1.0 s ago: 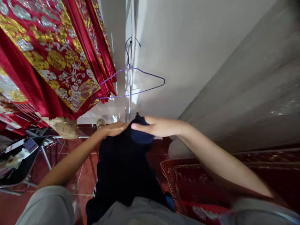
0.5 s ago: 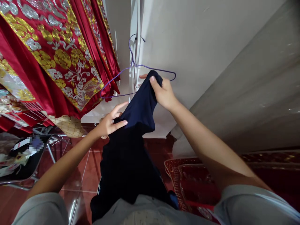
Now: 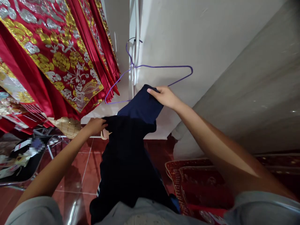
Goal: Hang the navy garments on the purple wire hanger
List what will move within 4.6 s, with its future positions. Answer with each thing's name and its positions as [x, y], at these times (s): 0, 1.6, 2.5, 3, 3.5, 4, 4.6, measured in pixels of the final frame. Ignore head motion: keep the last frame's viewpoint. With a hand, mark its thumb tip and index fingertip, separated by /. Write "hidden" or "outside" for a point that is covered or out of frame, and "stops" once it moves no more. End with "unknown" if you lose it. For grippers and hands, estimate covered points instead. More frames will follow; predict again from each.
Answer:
navy dress: [131, 137] [130, 121] [127, 145] [125, 122] [128, 126] [130, 126] [137, 127]
purple wire hanger: [138, 75] [129, 65] [122, 111] [146, 69] [135, 76] [142, 77] [142, 77]
left hand: [107, 125]/[105, 127] [102, 78]/[104, 76] [131, 104]/[130, 102] unknown
right hand: [145, 89]/[154, 97] [169, 78]/[153, 86] [130, 116]/[130, 93] [153, 103]/[168, 82] [155, 106]/[168, 81] [136, 138]/[141, 145] [137, 137]/[145, 149]

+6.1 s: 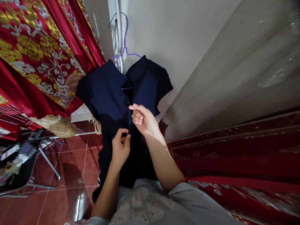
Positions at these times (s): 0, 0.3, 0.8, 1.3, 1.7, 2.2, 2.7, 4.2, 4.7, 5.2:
navy dress: [123, 117] [123, 117] [125, 118] [125, 119] [129, 119] [130, 118] [125, 121] [129, 149] [127, 137] [122, 149]
left hand: [131, 135]/[130, 133] [130, 136]/[129, 134] [130, 136]/[130, 135] [131, 136]/[131, 135] [128, 102]/[124, 93] [127, 62]/[123, 66] [86, 107]/[87, 111] unknown
right hand: [133, 104]/[130, 108] [133, 88]/[130, 93] [130, 59]/[128, 71] [135, 50]/[130, 68] [133, 55]/[131, 71] [128, 83]/[131, 90] [131, 106]/[131, 113] [139, 127]/[137, 122] [141, 82]/[144, 80] [123, 85]/[114, 110]

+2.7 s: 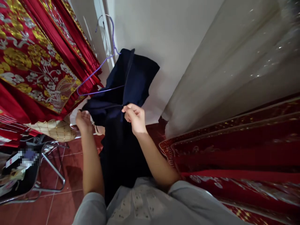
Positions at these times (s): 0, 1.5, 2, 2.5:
navy dress: [121, 122] [124, 150] [122, 138] [117, 151]
right hand: [125, 107]/[125, 114] [131, 128]/[131, 123] [131, 83]/[134, 82] [113, 88]/[108, 113]

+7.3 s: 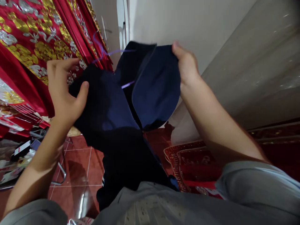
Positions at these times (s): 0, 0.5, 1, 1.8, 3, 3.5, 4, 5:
navy dress: [127, 122] [135, 117] [130, 113] [133, 115] [139, 117] [138, 117] [130, 115] [138, 128]
purple wire hanger: [110, 59] [130, 54] [125, 65] stops
left hand: [92, 87]/[83, 67] [126, 109]/[126, 102] [128, 121]/[119, 114] [135, 125]/[129, 120] [155, 145]/[157, 147] [144, 71]/[143, 68] unknown
right hand: [172, 42]/[166, 48] [202, 65]/[200, 63] [129, 132]/[132, 129] [139, 132]/[135, 125] [135, 67]/[136, 67] [148, 62]/[154, 58] [146, 107]/[153, 106] [143, 133]/[142, 131]

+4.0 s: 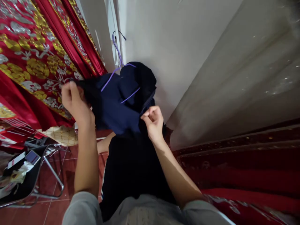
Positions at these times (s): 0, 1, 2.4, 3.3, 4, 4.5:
navy dress: [127, 125] [135, 138] [125, 141] [127, 143] [131, 140] [139, 131]
purple wire hanger: [121, 75] [121, 75] [121, 75] [121, 75] [121, 75] [122, 68]
right hand: [142, 116]/[149, 115] [140, 143]/[139, 140] [136, 98]/[133, 98] [152, 99]/[153, 100] [160, 96]/[160, 98] [192, 59]/[189, 41]

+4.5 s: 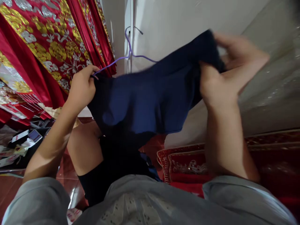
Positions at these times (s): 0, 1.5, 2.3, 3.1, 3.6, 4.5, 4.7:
navy dress: [138, 119] [132, 113] [116, 129] [134, 114] [135, 118] [127, 116] [128, 116]
purple wire hanger: [132, 61] [126, 63] [98, 102] [148, 56] [134, 70] stops
left hand: [93, 81]/[102, 74] [103, 72]/[104, 71] [109, 88]/[101, 81] [108, 102]/[115, 103] unknown

